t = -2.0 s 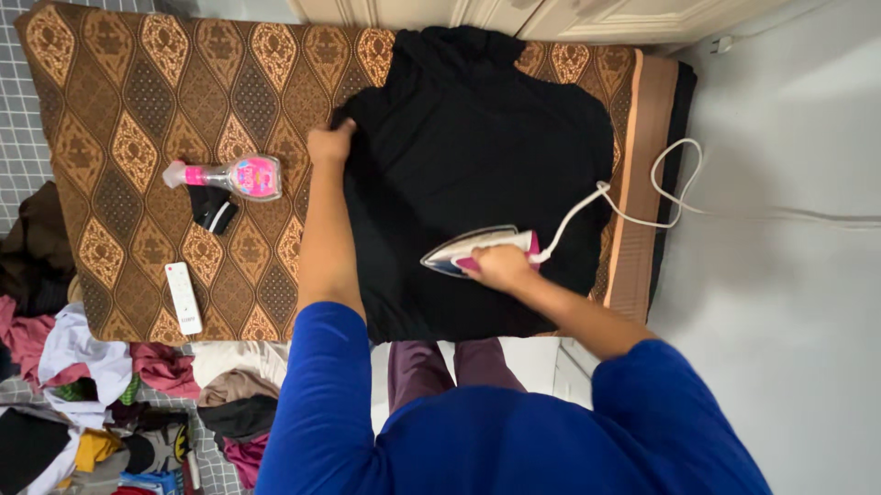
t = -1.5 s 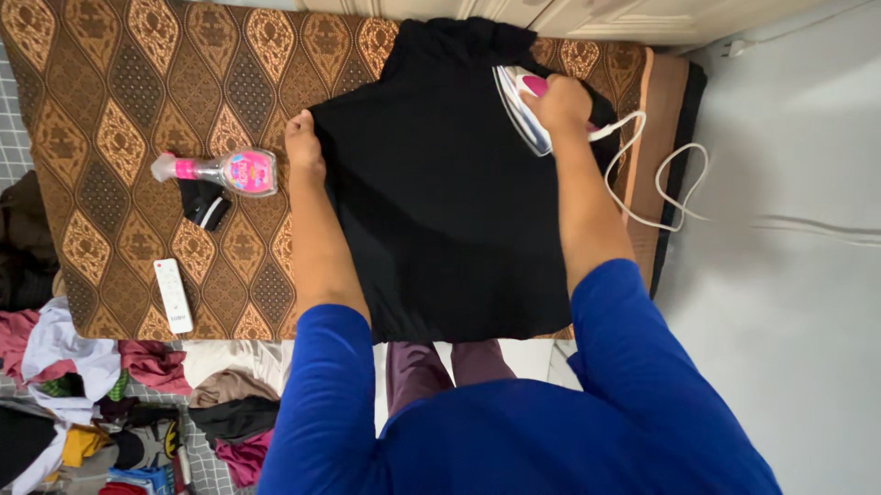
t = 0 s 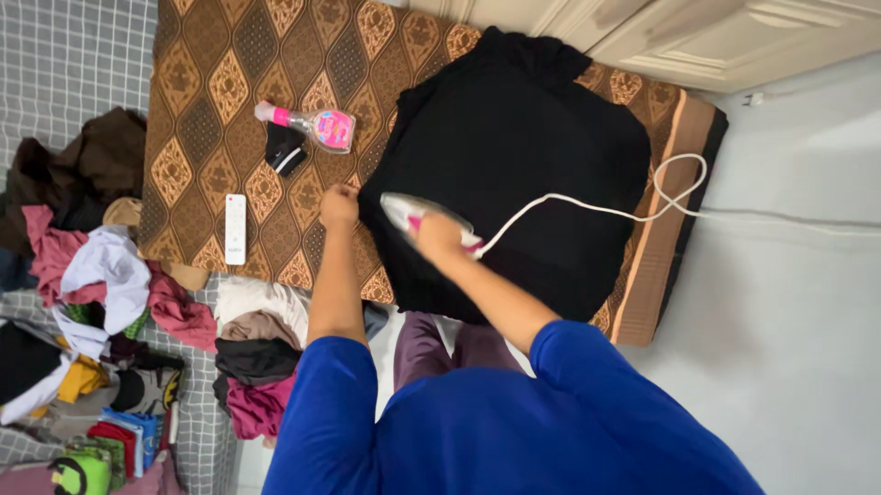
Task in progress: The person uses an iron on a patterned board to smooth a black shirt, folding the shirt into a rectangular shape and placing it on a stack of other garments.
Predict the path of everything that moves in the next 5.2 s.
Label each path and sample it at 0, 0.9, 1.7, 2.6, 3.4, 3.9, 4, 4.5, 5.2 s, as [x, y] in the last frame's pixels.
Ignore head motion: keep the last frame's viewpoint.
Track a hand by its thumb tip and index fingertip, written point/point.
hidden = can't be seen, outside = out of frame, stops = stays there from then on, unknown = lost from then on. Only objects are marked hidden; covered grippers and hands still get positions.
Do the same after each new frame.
white and pink clothes iron: [428, 226] [590, 276] [608, 154] [654, 165] [642, 221] stops
black long-sleeved shirt: [507, 182] [465, 204] [465, 204] [465, 204] [465, 204] [455, 198] [453, 205] [481, 217] [453, 213]
left hand: [354, 189]/[350, 190] [480, 280]/[469, 228] [485, 290]/[459, 227] [465, 284]/[439, 222] [420, 282]/[410, 249] [362, 301]/[342, 296] [358, 299]/[347, 297] [358, 305]/[352, 300] [375, 226]/[356, 215]
right hand: [411, 229]/[427, 228] [574, 253]/[586, 263] [564, 142]/[582, 146] [616, 164]/[626, 165] [484, 301]/[502, 280] [512, 281]/[529, 286] [516, 281]/[528, 282] [541, 291]/[551, 282] [476, 252]/[477, 251]

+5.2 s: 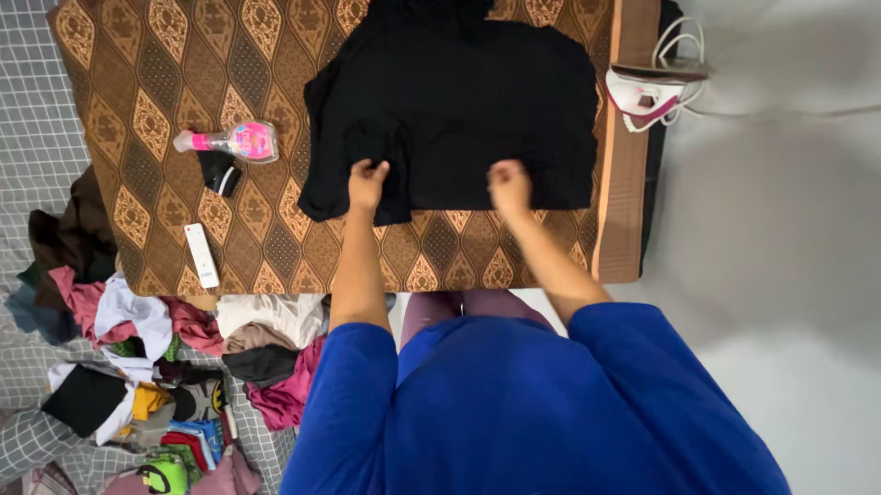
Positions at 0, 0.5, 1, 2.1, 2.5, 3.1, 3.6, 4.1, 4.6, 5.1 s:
black long-sleeved shirt: [452, 121] [473, 116] [475, 100] [461, 101] [448, 131] [443, 144] [450, 170] [450, 165] [447, 162] [442, 164]
left hand: [388, 160]/[371, 156] [390, 169]/[376, 136] [383, 169]/[392, 143] [401, 108]/[392, 94] [366, 79]/[339, 63] [357, 132]/[347, 141] [388, 180]/[377, 173] [386, 183]/[379, 167] [376, 171]/[376, 163] [326, 156]/[314, 136]
right hand: [494, 169]/[495, 168] [433, 174]/[437, 169] [559, 150]/[545, 123] [555, 140]/[567, 121] [529, 56]/[529, 32] [557, 129]/[556, 118] [476, 71]/[486, 76] [457, 216]/[444, 192] [518, 169]/[529, 162] [546, 156]/[558, 144]

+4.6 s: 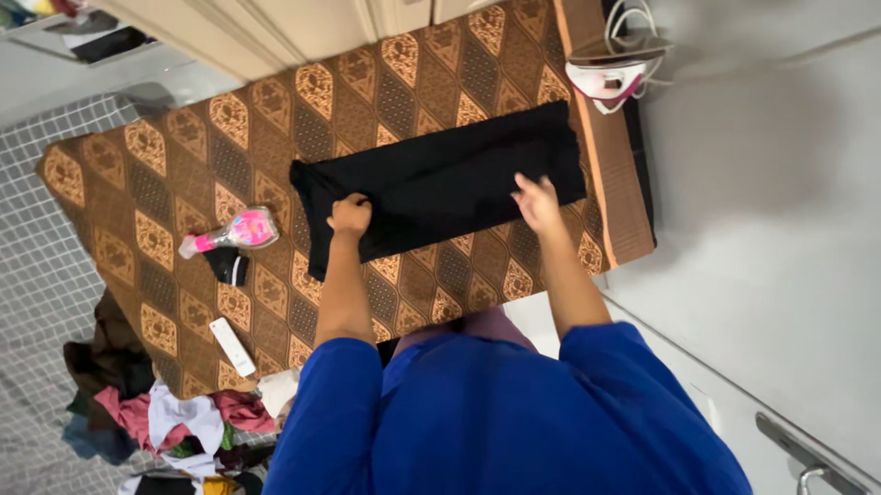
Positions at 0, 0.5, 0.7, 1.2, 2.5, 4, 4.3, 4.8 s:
black long-sleeved shirt: [440, 187] [433, 191] [424, 183] [427, 190] [394, 209] [299, 465] outside outside
left hand: [367, 203]/[366, 196] [316, 193]/[302, 175] [278, 189]/[255, 179] [499, 206]/[498, 177] [364, 228]/[344, 207] outside/[273, 456] outside outside
right hand: [508, 188]/[517, 180] [530, 173]/[540, 161] [562, 145]/[576, 138] [547, 148]/[564, 145] [422, 212]/[427, 184] [375, 430]/[363, 428] [312, 484]/[301, 492] outside

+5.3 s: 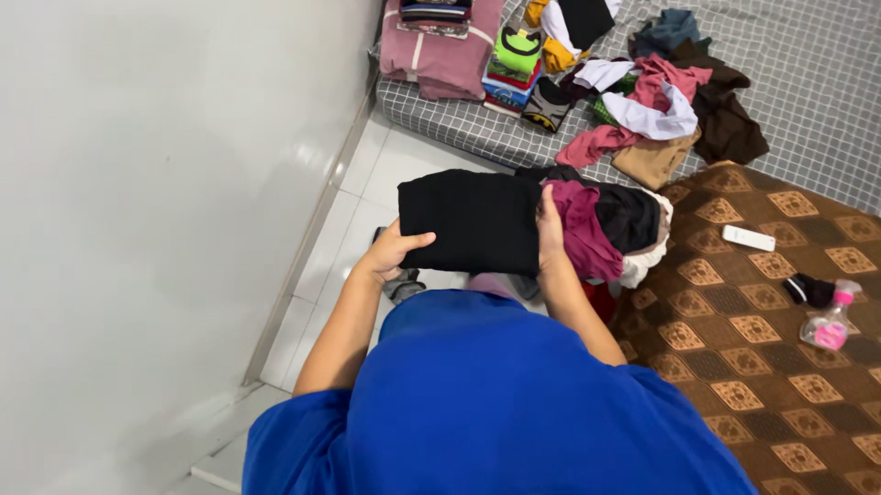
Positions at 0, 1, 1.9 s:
black long-sleeved shirt: [469, 221] [424, 34] outside
left hand: [433, 239]/[436, 207] [396, 46]/[391, 31] [351, 16]/[340, 6]
right hand: [544, 191]/[509, 192] [459, 17]/[454, 11] outside

